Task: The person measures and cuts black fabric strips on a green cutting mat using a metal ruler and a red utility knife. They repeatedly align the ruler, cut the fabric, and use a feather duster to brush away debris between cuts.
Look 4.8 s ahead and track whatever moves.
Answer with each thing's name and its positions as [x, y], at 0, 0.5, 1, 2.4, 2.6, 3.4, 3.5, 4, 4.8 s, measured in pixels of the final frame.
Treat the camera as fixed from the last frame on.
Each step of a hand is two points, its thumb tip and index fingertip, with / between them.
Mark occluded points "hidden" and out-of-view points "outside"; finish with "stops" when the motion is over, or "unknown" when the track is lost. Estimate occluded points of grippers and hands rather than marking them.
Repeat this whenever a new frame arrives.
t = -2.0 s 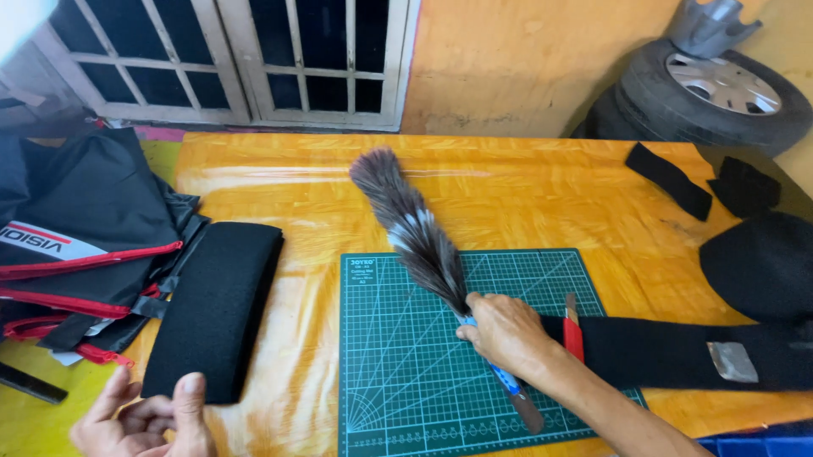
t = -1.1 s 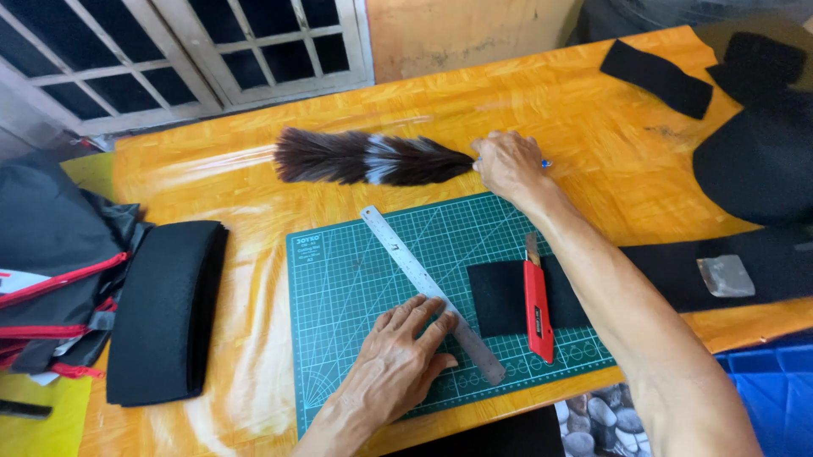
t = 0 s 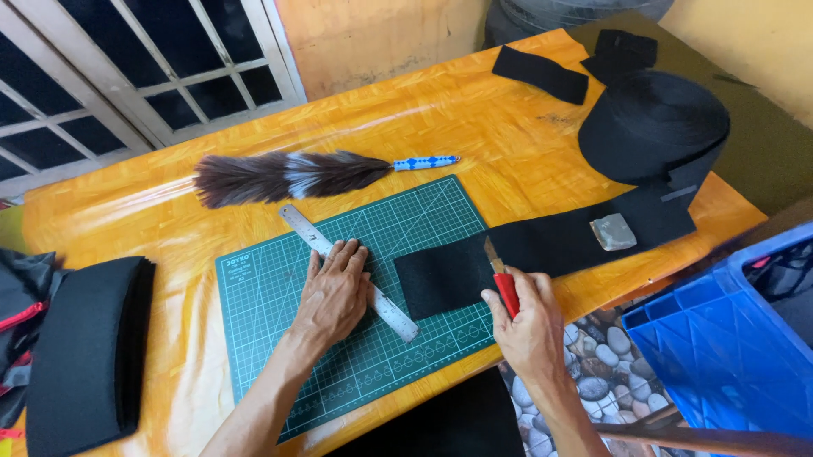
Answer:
red utility knife: [506, 288] [523, 284] [587, 255] [666, 183] [609, 162] [764, 208] [765, 234] [671, 257] [603, 239]
long black fabric strip: [553, 248] [558, 245] [525, 279] hidden hidden [433, 306] [433, 306] [433, 306] [468, 318]
roll of black fabric: [654, 127] [654, 127] [654, 127] [654, 127] [641, 141] [730, 130] stops
small gray stone block: [612, 232] [612, 232] [599, 238] [651, 176] [619, 146] [736, 183] [731, 210] [639, 238] [578, 236]
small piece of dark tape: [680, 193] [680, 193] [648, 203] hidden hidden [541, 243] stops
left hand: [366, 273]/[364, 248] [437, 293]/[422, 268] [425, 334]/[402, 302] unknown
right hand: [483, 296]/[505, 267] [500, 294]/[519, 272] [563, 267]/[590, 245] [641, 191]/[680, 168] [611, 176]/[621, 146] [723, 179]/[775, 173] [719, 213]/[761, 215] [635, 244]/[672, 236] [580, 245]/[598, 225]

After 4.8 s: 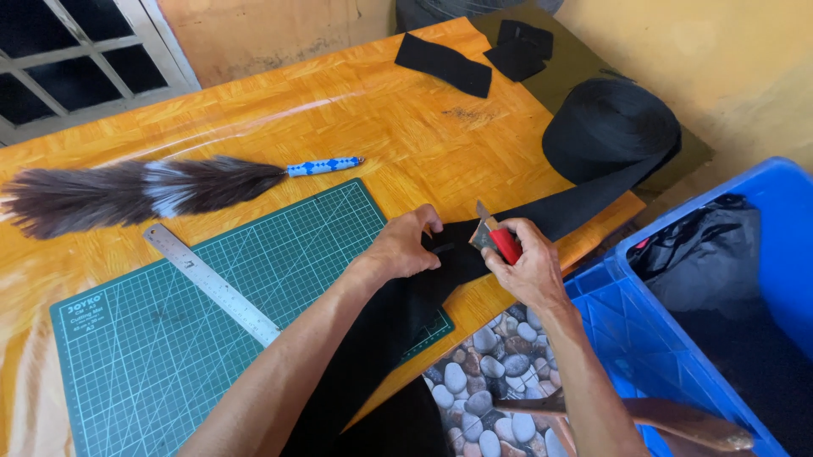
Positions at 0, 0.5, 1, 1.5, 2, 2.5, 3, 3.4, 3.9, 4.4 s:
red utility knife: [504, 242] [533, 238] [497, 227] [499, 216] [497, 211] [498, 213] [488, 217] [486, 219] [486, 221] [448, 219]
long black fabric strip: [356, 362] [372, 370] [372, 359] [291, 355] [290, 352] [264, 354] [245, 378] [339, 430] outside outside
small gray stone block: [485, 235] [510, 224] [485, 227] [487, 226] [483, 223] [485, 224] [476, 230] stops
small piece of dark tape: [442, 249] [462, 249] hidden hidden hidden hidden hidden hidden hidden hidden
left hand: [442, 265]/[439, 231] [452, 252]/[458, 231] [439, 243]/[433, 225] [442, 241]/[446, 234] [439, 245]/[438, 234] [456, 235]/[446, 241] [438, 262]/[440, 256] [437, 270]/[435, 255] [434, 311]/[431, 302] [339, 274]/[328, 263]
right hand: [484, 249]/[500, 227] [506, 237]/[530, 221] [476, 236]/[505, 222] [467, 239]/[510, 217] [452, 228]/[509, 215] [457, 229]/[508, 216] [445, 241]/[502, 223] [439, 243]/[500, 226] [435, 243]/[503, 225] [433, 227]/[462, 217]

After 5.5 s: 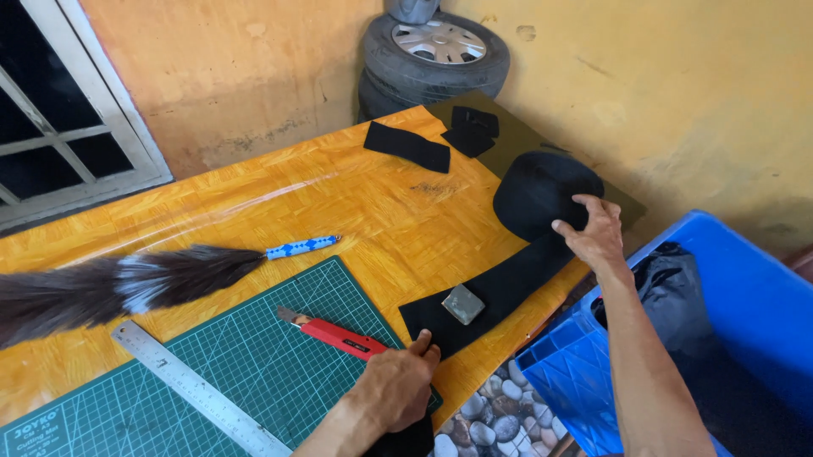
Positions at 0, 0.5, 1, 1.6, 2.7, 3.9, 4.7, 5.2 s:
long black fabric strip: [406, 442] [426, 440] [427, 452] outside outside outside outside outside
roll of black fabric: [546, 197] [538, 155] [520, 167] stops
small piece of dark tape: hidden hidden hidden [364, 373] [338, 393] hidden [367, 237] [401, 119]
left hand: [418, 375]/[437, 341] [427, 393]/[434, 358] [440, 382]/[434, 356] [335, 406]/[334, 375] outside [333, 375]/[310, 384] outside unknown
right hand: [557, 224]/[573, 198] [473, 157]/[504, 127] [489, 289]/[500, 271] [364, 400]/[356, 351] [346, 402]/[345, 398] [352, 428]/[330, 431] [376, 239]/[378, 236] [406, 117]/[405, 116]

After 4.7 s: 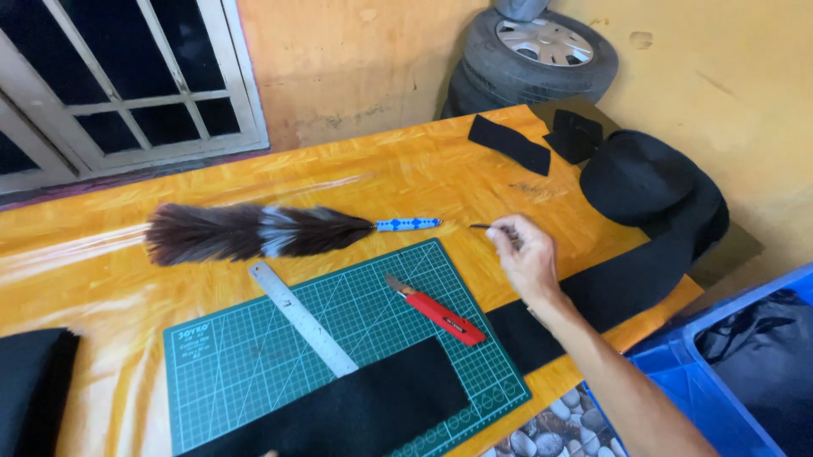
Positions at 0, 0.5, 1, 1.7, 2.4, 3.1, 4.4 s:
red utility knife: [438, 312] [438, 312] [438, 312] [417, 388] [465, 366] [568, 299] [531, 334]
long black fabric strip: [330, 416] [311, 443] outside [330, 434] [376, 398] [385, 397] [401, 406]
small gray stone block: [549, 315] [549, 315] [549, 315] [549, 315] [549, 315] [555, 308] [522, 324]
small piece of dark tape: [481, 227] [508, 118] [498, 146] [498, 146] [498, 146] hidden hidden
right hand: [493, 231]/[494, 228] [514, 118]/[514, 116] [455, 264]/[456, 245] [428, 411]/[422, 392] [482, 397]/[475, 366] [548, 316]/[576, 313] [513, 345]/[536, 340]

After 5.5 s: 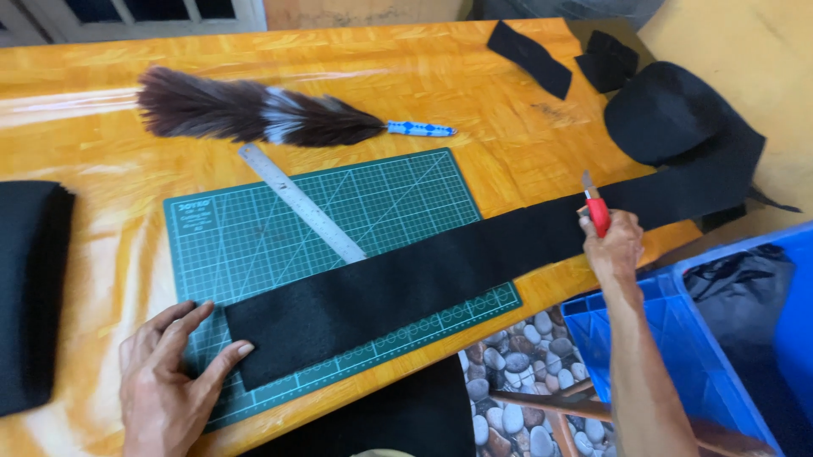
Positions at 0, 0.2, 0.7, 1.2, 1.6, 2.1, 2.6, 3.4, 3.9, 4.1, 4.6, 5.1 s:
metal ruler: [309, 211] [309, 211] [309, 211] [303, 216] [296, 197] [305, 210] stops
red utility knife: [597, 212] [589, 217] [445, 299] [351, 268] [344, 207] [323, 342] [412, 289] [478, 254] [492, 259] [509, 258] [354, 353] [337, 214]
long black fabric strip: [406, 284] [396, 291] [405, 298] [409, 298] [376, 299] [382, 299] [381, 299] [380, 303] [387, 314] [395, 311] [377, 311] [351, 312]
left hand: [243, 348]/[208, 309] [238, 352]/[199, 314] [229, 356]/[204, 332] [225, 358]/[226, 339] [244, 361]/[213, 342] [236, 360]/[209, 334] [237, 361]/[211, 334] [232, 363]/[204, 340] [219, 379]/[192, 356] [216, 381]/[190, 356] [219, 398]/[240, 361] [243, 388]/[231, 367]
right hand: [585, 220]/[601, 219] [575, 219]/[601, 213] [448, 314]/[455, 294] [350, 284]/[357, 259] [341, 223]/[349, 200] [346, 342]/[299, 305] [426, 304]/[399, 253] [473, 262]/[472, 235] [477, 266]/[482, 239] [492, 264]/[503, 261] [374, 347]/[334, 307] [345, 230]/[337, 197]

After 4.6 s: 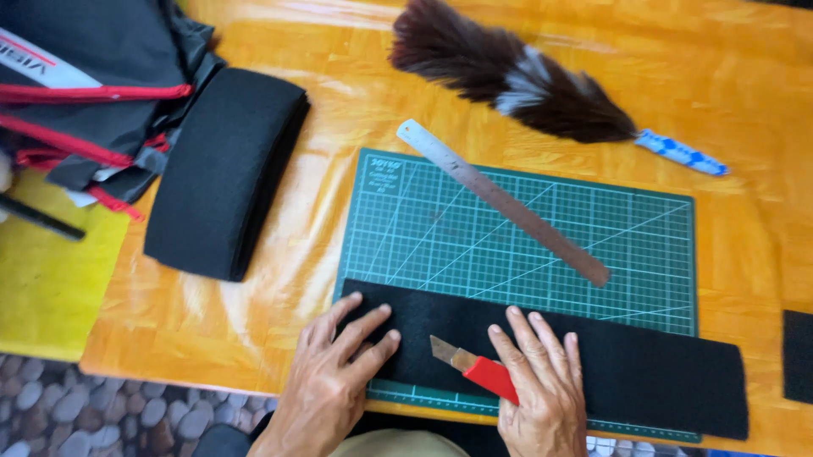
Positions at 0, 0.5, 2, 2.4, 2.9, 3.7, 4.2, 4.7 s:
red utility knife: [490, 376] [534, 220] [568, 233] stops
long black fabric strip: [546, 358] [529, 356] [532, 335] [533, 326] [520, 317] [501, 308] [507, 312] [526, 325]
left hand: [364, 359]/[393, 336] [392, 369]/[388, 342] [381, 347]/[360, 303] [384, 347]/[366, 304] [381, 350]/[366, 305] [378, 343]/[369, 302] stops
right hand: [516, 383]/[497, 326] [540, 245]/[549, 205] [440, 382]/[468, 312] [447, 388]/[486, 313] [388, 382]/[407, 307] [372, 377]/[387, 302] stops

